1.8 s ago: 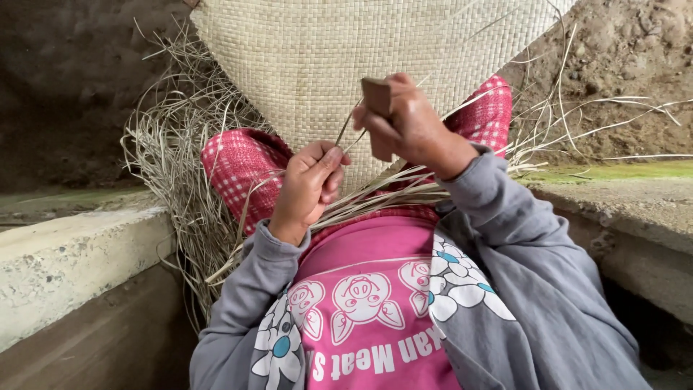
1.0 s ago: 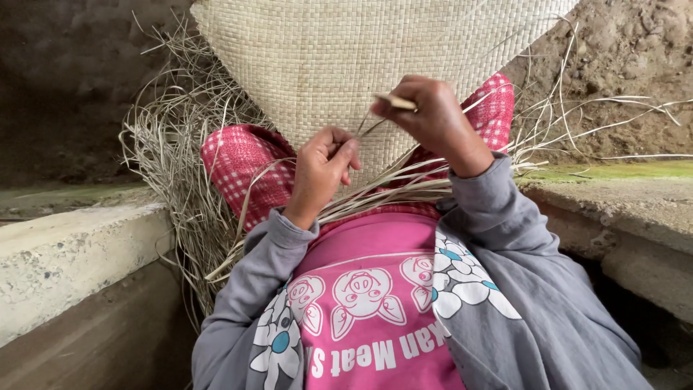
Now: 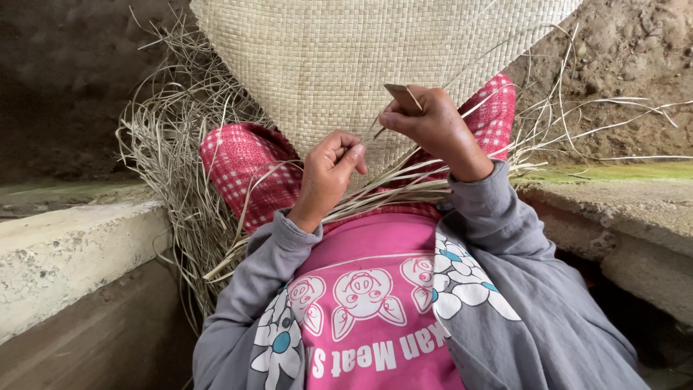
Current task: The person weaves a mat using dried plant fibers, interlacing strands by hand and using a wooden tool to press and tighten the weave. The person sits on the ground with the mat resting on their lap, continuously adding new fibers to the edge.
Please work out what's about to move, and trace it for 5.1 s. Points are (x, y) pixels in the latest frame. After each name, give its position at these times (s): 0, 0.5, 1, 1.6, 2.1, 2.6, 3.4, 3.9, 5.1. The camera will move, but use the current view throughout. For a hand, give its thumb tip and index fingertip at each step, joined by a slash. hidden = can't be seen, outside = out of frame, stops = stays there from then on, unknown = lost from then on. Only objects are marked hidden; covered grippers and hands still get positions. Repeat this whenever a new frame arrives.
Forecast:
flat wooden scraper tool: (407, 102) (403, 107) (416, 100) (405, 134) (383, 127) (386, 125) (495, 70) (487, 67) (517, 33)
long dried fiber strand: (377, 134) (372, 140) (375, 139) (374, 148) (368, 159) (372, 161) (381, 148) (368, 129) (349, 120)
left hand: (359, 145)/(363, 149) (362, 149)/(366, 154) (361, 147)/(365, 151) (369, 151)/(372, 152) (370, 163)/(368, 168) (365, 165)/(370, 177) (330, 185)/(326, 196) (317, 177)/(318, 181) (307, 163)/(313, 167)
right hand: (379, 124)/(386, 122) (369, 131)/(384, 133) (382, 122)/(390, 121) (389, 122)/(388, 135) (367, 136)/(385, 155) (373, 122)/(387, 149) (500, 41)/(493, 79) (474, 62)/(458, 67) outside/(515, 4)

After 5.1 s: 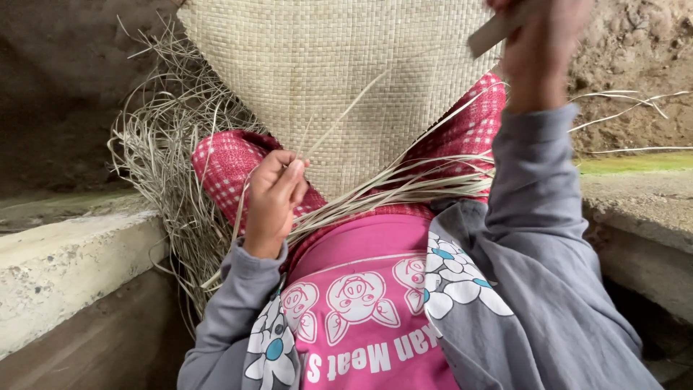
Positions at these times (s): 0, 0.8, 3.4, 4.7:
flat wooden scraper tool: (500, 28) (385, 77) (527, 4) outside
long dried fiber strand: (338, 120) (359, 140) (360, 132) (392, 70)
left hand: (298, 165)/(304, 169) (336, 169)/(337, 181) (320, 167)/(317, 166) (176, 107)/(182, 114)
right hand: outside/(497, 0) (377, 72)/(387, 106) outside/(500, 19) (417, 20)/(429, 59)

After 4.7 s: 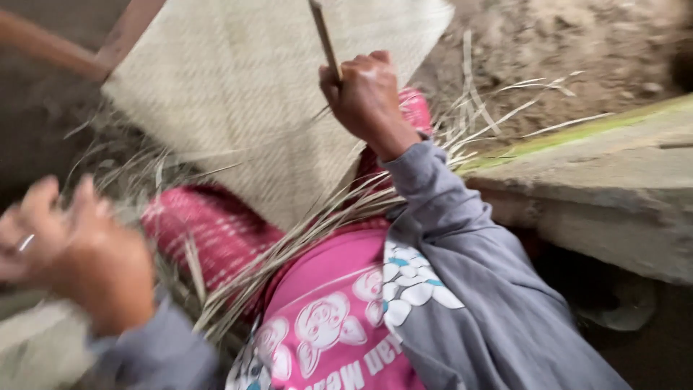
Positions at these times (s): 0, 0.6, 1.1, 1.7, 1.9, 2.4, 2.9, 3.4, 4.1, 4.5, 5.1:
flat wooden scraper tool: (328, 52) (324, 74) (354, 79) (298, 147) (291, 152) (351, 90) (294, 167) (299, 139) (307, 100) (370, 37) (353, 47)
long dried fiber strand: (314, 117) (310, 143) (297, 146) (288, 183) (294, 186) (313, 177) (299, 198) (296, 188) (297, 179) (310, 158) (276, 180)
left hand: (102, 199)/(110, 204) (294, 165)/(295, 169) (285, 173)/(290, 174) (298, 176)/(300, 186) (298, 183)/(303, 198) (293, 199)/(293, 221) (296, 203)/(292, 224) (291, 191)/(296, 204) (281, 220)/(283, 226) (264, 241)/(266, 246) (235, 233)/(237, 223)
right hand: (324, 72)/(344, 101) (325, 94)/(343, 126) (335, 100)/(329, 122) (290, 159)/(311, 169) (285, 161)/(307, 175) (345, 110)/(353, 129) (294, 163)/(315, 172) (297, 156)/(320, 163) (305, 108)/(324, 127) (359, 37)/(378, 66) (287, 71)/(305, 97)

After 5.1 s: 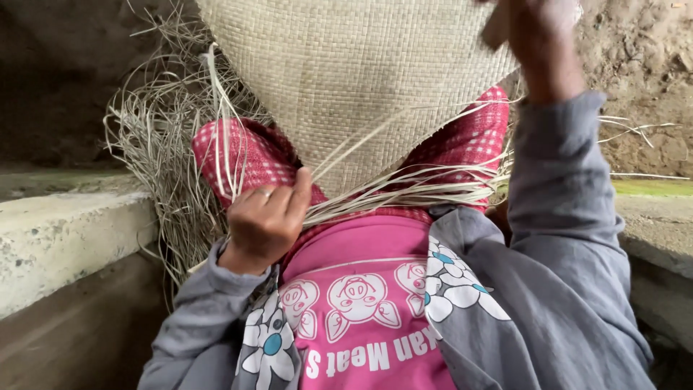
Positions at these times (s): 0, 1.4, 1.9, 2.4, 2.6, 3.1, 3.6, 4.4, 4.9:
flat wooden scraper tool: (496, 27) (481, 28) (338, 107) (374, 76) (423, 53) (338, 142) (522, 6) (349, 71) hidden
long dried fiber strand: (355, 146) (325, 111) (335, 152) (351, 148) (365, 144) (332, 166) (398, 100) (352, 132) (381, 104)
left hand: (300, 186)/(303, 177) (304, 153)/(302, 171) (338, 152)/(334, 162) (334, 165)/(331, 183) (332, 175)/(326, 189) (341, 174)/(325, 193) (278, 173)/(281, 173) (338, 159)/(334, 178) (278, 210)/(277, 226)
right hand: (412, 34)/(416, 68) (467, 7)/(449, 24) (326, 127)/(346, 146) (367, 92)/(379, 120) (406, 68)/(406, 100) (323, 150)/(344, 153) outside/(515, 34) (361, 86)/(377, 100) unknown

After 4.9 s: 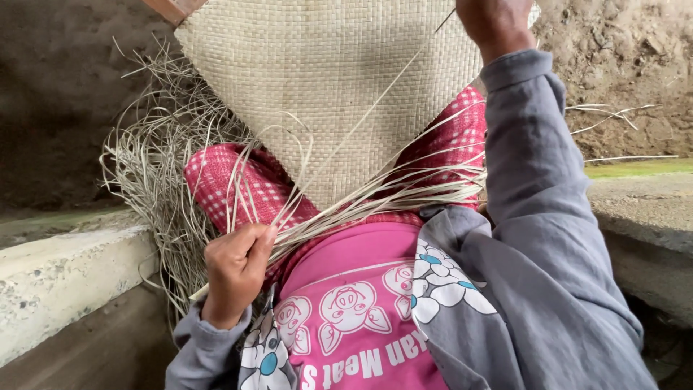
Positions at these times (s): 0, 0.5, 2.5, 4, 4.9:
flat wooden scraper tool: hidden hidden hidden (344, 94) (318, 131)
long dried fiber strand: (363, 119) (293, 169) (295, 92) (280, 116) (290, 98)
long dried fiber strand: hidden hidden hidden (89, 280) (109, 267)
left hand: (273, 231)/(274, 247) (258, 225)/(255, 230) (178, 197)/(185, 214) (8, 356)/outside (279, 146)/(287, 152)

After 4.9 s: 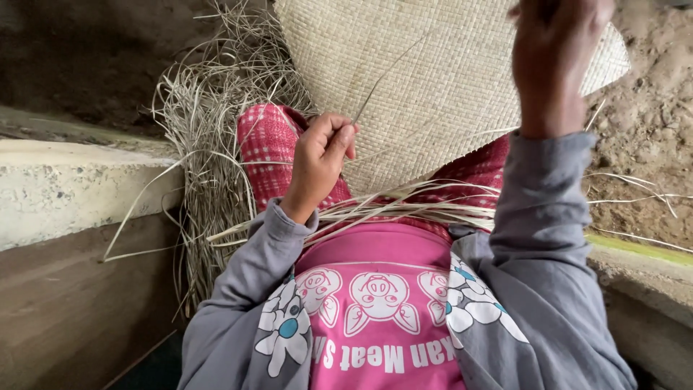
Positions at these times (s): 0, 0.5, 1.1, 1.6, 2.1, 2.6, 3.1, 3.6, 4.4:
flat wooden scraper tool: (394, 127) (375, 139) (364, 144) (384, 128) (428, 88) (446, 69) (390, 107) (390, 108) (461, 63)
long dried fiber strand: (376, 87) (467, 137) (487, 133) (496, 136) (389, 154) (371, 138) (485, 140) (488, 106) (403, 135)
left hand: (350, 129)/(354, 137) (367, 152)/(367, 153) (364, 157)/(356, 179) (375, 166)/(366, 185) (368, 181)/(357, 197) (327, 160)/(324, 162) (387, 159)/(384, 163) (378, 167)/(379, 179) (321, 155)/(318, 138)

